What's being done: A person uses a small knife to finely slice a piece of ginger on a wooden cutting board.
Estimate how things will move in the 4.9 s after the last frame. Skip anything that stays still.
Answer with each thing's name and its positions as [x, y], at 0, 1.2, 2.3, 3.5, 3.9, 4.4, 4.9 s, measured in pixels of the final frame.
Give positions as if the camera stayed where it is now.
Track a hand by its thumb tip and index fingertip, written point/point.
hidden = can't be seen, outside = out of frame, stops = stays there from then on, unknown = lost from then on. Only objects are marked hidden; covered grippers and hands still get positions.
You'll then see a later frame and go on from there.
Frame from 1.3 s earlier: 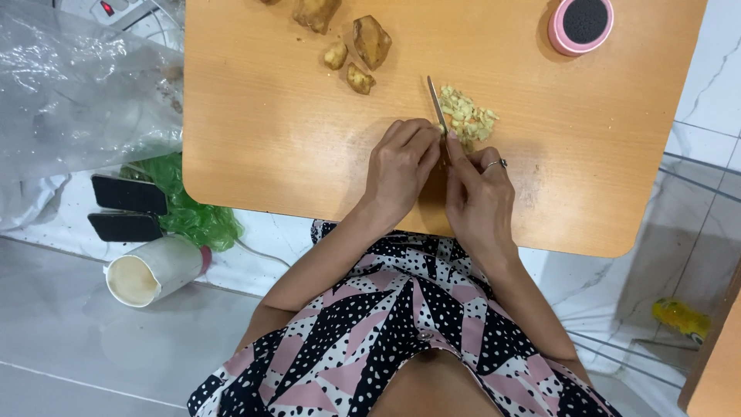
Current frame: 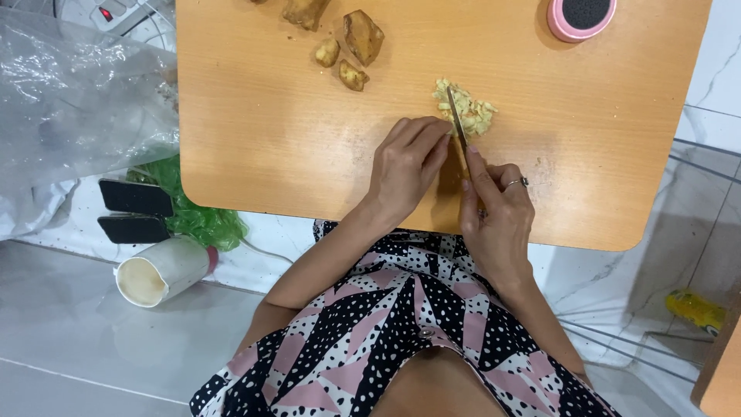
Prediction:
small knife: [463, 141] [458, 144] [460, 147] [456, 144] [457, 146] [450, 156] [445, 135]
left hand: [442, 135]/[450, 127] [442, 132]/[450, 130] [438, 134]/[444, 131] [437, 130]/[438, 123] stops
right hand: [471, 178]/[466, 149] [469, 179]/[458, 150] [472, 182]/[463, 152] [469, 179]/[460, 149] [468, 182]/[459, 152] [466, 188]/[448, 158] [455, 167]/[440, 134]

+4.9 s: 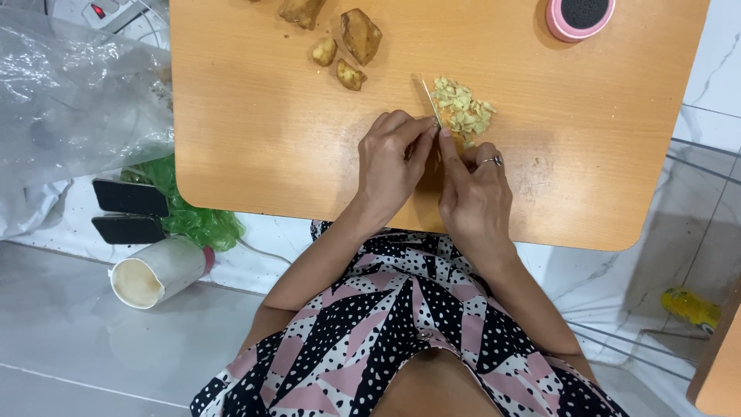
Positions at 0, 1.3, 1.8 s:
small knife: [443, 133] [464, 140] [458, 159]
small peeled ginger piece: [437, 126] [443, 137] [447, 138]
left hand: [433, 130]/[435, 124] [431, 142]/[439, 133] [439, 147]/[443, 139]
right hand: [454, 165]/[439, 132] [471, 178]/[467, 148] [469, 196]/[464, 163]

